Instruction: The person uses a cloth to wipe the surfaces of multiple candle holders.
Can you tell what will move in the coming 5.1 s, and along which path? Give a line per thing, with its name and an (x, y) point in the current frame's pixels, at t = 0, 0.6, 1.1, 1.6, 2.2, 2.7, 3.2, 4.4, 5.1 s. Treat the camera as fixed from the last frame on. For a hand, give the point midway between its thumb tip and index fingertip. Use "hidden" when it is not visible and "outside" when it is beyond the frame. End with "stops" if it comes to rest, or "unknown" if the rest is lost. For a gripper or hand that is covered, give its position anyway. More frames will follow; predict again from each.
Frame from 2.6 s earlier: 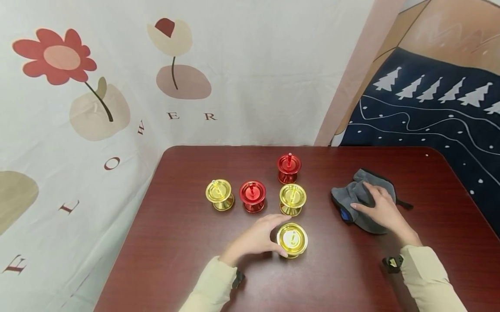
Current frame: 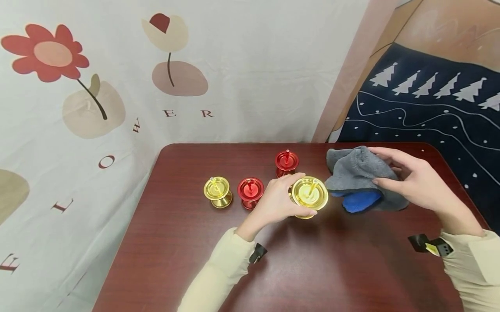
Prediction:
gold candle holder: (309, 196) (315, 188) (314, 188) (315, 190) (315, 190) (318, 191) (323, 189) (319, 187) (318, 191)
gray and blue cloth: (362, 179) (346, 188) (341, 189) (337, 195) (335, 193) (336, 194) (351, 190) (345, 199) (344, 201)
left hand: (304, 195) (315, 188) (314, 188) (316, 191) (315, 190) (318, 191) (321, 188) (318, 188) (318, 191)
right hand: (366, 166) (341, 177) (328, 186) (325, 191) (322, 192) (323, 191) (338, 179) (330, 186) (327, 187)

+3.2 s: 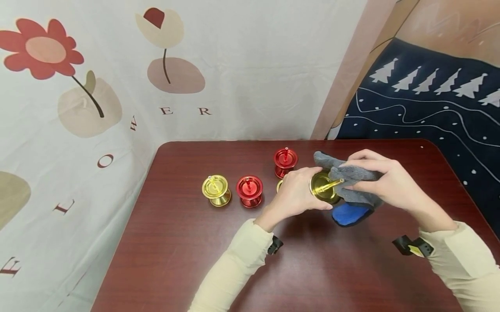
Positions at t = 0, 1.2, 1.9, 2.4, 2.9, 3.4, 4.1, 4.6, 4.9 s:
gold candle holder: (323, 188) (318, 185) (318, 189) (317, 188) (317, 180) (317, 175) (319, 184) (314, 172) (316, 177)
gray and blue cloth: (352, 189) (345, 198) (344, 200) (344, 200) (360, 182) (348, 191) (350, 191) (343, 194) (346, 198)
left hand: (321, 187) (318, 186) (317, 189) (317, 189) (314, 181) (315, 174) (316, 183) (314, 173) (316, 177)
right hand: (338, 178) (330, 185) (327, 185) (326, 185) (354, 165) (338, 180) (334, 182) stops

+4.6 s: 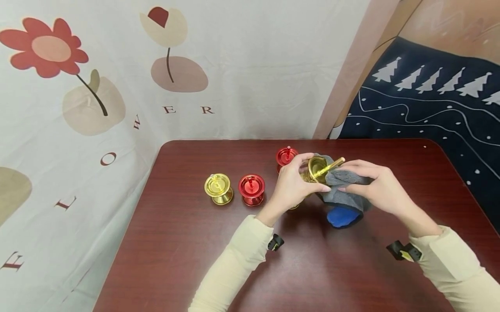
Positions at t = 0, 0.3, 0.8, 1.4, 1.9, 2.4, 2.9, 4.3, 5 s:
gold candle holder: (316, 171) (318, 176) (317, 180) (320, 183) (322, 188) (317, 174) (322, 180) (324, 176) (326, 171)
right hand: (333, 180) (334, 179) (335, 178) (339, 175) (339, 177) (331, 180) (342, 176) (341, 173) (342, 167)

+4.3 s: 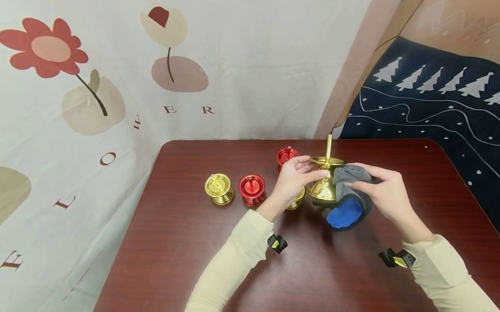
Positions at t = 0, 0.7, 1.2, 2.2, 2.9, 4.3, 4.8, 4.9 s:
gray and blue cloth: (349, 197) (350, 191) (349, 192) (343, 191) stops
left hand: (313, 166) (317, 175) (318, 175) (314, 175) (312, 175) (312, 173) (316, 175) (316, 176)

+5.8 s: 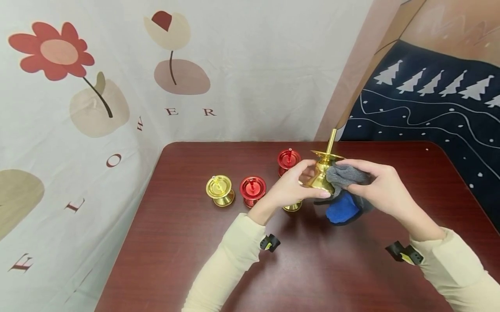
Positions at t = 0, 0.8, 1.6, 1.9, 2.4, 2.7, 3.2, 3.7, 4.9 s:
gold candle holder: (323, 171) (326, 170) (330, 175) (329, 177) (327, 182) (324, 187) (321, 188) (305, 212) (297, 228)
gray and blue cloth: (345, 192) (347, 191) (352, 195) (352, 196) (352, 201) (350, 207) (351, 207) (355, 198) (359, 195)
left hand: (316, 179) (314, 176) (317, 178) (316, 178) (317, 177) (315, 180) (313, 182) (296, 209) (288, 229)
right hand: (333, 175) (339, 171) (345, 176) (344, 180) (343, 187) (341, 193) (341, 193) (354, 186) (357, 180)

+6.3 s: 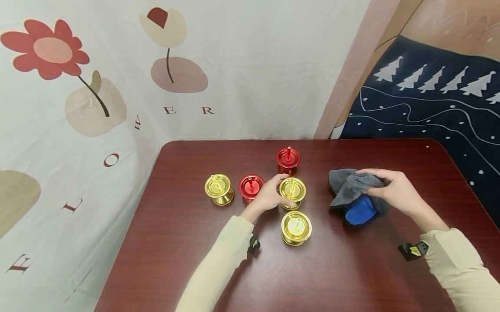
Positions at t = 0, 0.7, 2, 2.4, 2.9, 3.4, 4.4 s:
gold candle holder: (292, 192) (292, 186) (300, 180) (300, 180) (302, 180) (301, 178) (302, 174)
gray and blue cloth: (357, 195) (357, 187) (328, 179) (327, 178) (327, 182) stops
left hand: (285, 190) (286, 183) (301, 174) stops
right hand: (354, 181) (355, 172) (318, 166) (315, 172) (310, 178) stops

